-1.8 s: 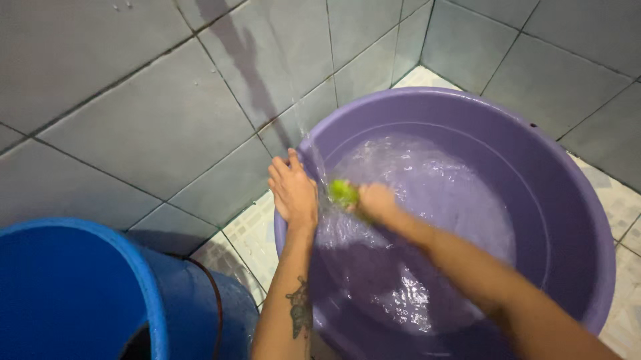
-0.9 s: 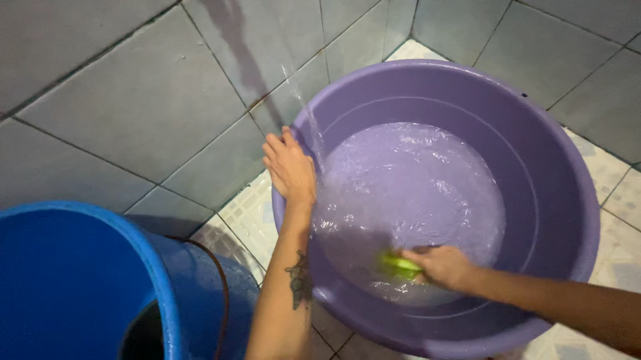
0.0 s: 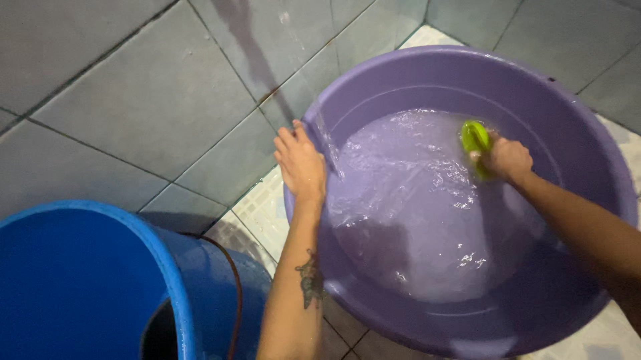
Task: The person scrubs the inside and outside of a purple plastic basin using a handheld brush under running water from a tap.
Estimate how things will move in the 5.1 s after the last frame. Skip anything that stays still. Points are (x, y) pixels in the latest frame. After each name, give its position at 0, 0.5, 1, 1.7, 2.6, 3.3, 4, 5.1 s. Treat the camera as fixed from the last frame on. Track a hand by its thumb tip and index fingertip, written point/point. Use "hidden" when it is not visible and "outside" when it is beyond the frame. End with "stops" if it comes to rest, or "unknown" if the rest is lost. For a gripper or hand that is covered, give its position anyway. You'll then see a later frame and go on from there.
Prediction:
purple plastic basin: (456, 203) (448, 205) (449, 207) (450, 201) (450, 195) (453, 197) (438, 196) (429, 193)
lime green scrub brush: (478, 145) (380, 157) (342, 207) (465, 137) (363, 247) (424, 124) (432, 258) (525, 127)
left hand: (313, 152)/(294, 121) (316, 154)/(295, 122) (315, 153)/(294, 121) (313, 153)/(291, 118) (331, 156)/(318, 112) (323, 156)/(315, 116) (300, 145)/(298, 97) (311, 142)/(314, 110)
right hand: (469, 156)/(491, 136) (380, 171)/(399, 163) (355, 218)/(341, 194) (476, 148)/(469, 125) (369, 256)/(355, 229) (420, 137)/(433, 113) (445, 278)/(426, 251) (538, 141)/(539, 126)

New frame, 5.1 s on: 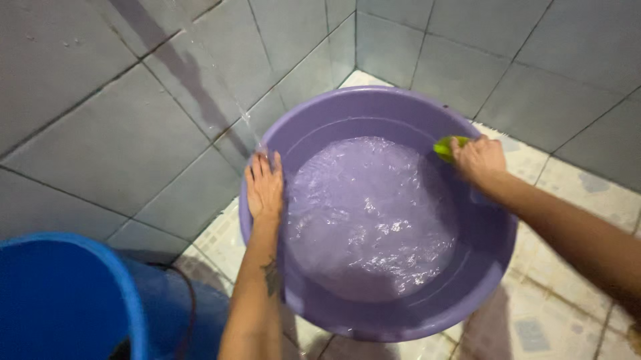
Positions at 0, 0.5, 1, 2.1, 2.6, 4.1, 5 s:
purple plastic basin: (378, 213) (367, 208) (398, 211) (352, 159) (376, 188) (357, 203) (357, 203)
lime green scrub brush: (453, 149) (382, 176) (470, 114) (515, 23) (371, 136) (355, 101) (363, 79)
left hand: (270, 178)/(269, 151) (337, 210)/(340, 201) (442, 344)/(457, 308) (249, 164)/(252, 156) (270, 242)/(269, 242) (281, 179)/(247, 172) (289, 184)/(242, 178)
right hand: (464, 160)/(464, 147) (379, 188)/(378, 170) (463, 137)/(487, 101) (507, 26)/(498, 32) (373, 148)/(389, 115) (345, 120)/(372, 95) (345, 98)/(372, 85)

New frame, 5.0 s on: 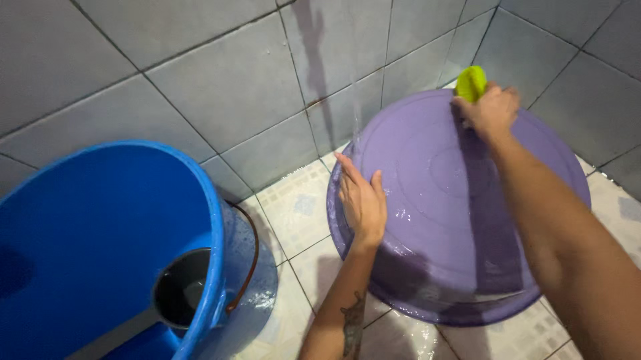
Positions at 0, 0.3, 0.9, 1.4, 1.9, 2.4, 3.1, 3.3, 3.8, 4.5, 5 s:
lime green scrub brush: (472, 88) (367, 136) (383, 178) (374, 211) (409, 242) (372, 162) (553, 160) (468, 149) (546, 153) (506, 115) (459, 92)
left hand: (378, 173)/(335, 155) (374, 176)/(328, 158) (347, 152)/(319, 154) (371, 162)/(359, 142) (358, 132)/(351, 144) (342, 109)/(358, 135) (358, 155)/(347, 135) (368, 165)/(353, 136) (371, 157)/(357, 135) (366, 159)/(352, 138) (379, 161)/(358, 136)
right hand: (446, 103)/(478, 96) (369, 158)/(384, 136) (380, 201)/(398, 175) (370, 236)/(385, 202) (408, 269)/(423, 228) (368, 183)/(390, 159) (522, 179)/(570, 168) (453, 167)/(489, 158) (521, 168)/(567, 161) (484, 131)/(523, 124) (444, 105)/(478, 95)

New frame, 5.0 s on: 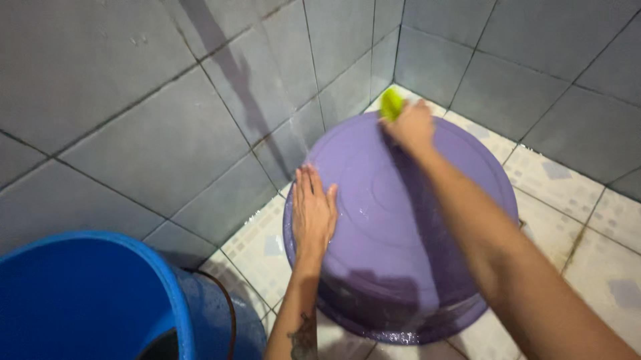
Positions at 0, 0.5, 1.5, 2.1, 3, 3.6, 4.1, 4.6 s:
lime green scrub brush: (392, 106) (333, 129) (493, 155) (323, 151) (468, 222) (393, 201) (385, 136) (403, 256)
left hand: (332, 186)/(308, 166) (339, 183)/(309, 160) (334, 180)/(306, 160) (335, 187)/(307, 163) (346, 203)/(329, 175) (336, 198)/(323, 178) (339, 201)/(320, 177) (327, 187)/(308, 176)
right hand: (382, 120)/(409, 106) (329, 148)/(341, 124) (480, 172)/(512, 156) (326, 165)/(339, 139) (468, 252)/(480, 217) (397, 220)/(417, 193) (375, 154)/(398, 140) (404, 283)/(411, 241)

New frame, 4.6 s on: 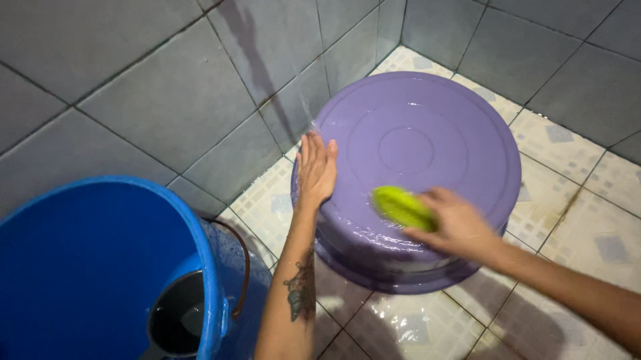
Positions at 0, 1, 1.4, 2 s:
lime green scrub brush: (405, 209) (317, 135) (338, 146) (380, 152)
left hand: (331, 143)/(312, 133) (286, 160)/(278, 151) (306, 225)/(301, 228) (326, 228)/(316, 228)
right hand: (405, 234)/(413, 195) (318, 156)/(327, 126) (343, 173)/(351, 135) (381, 178)/(391, 147)

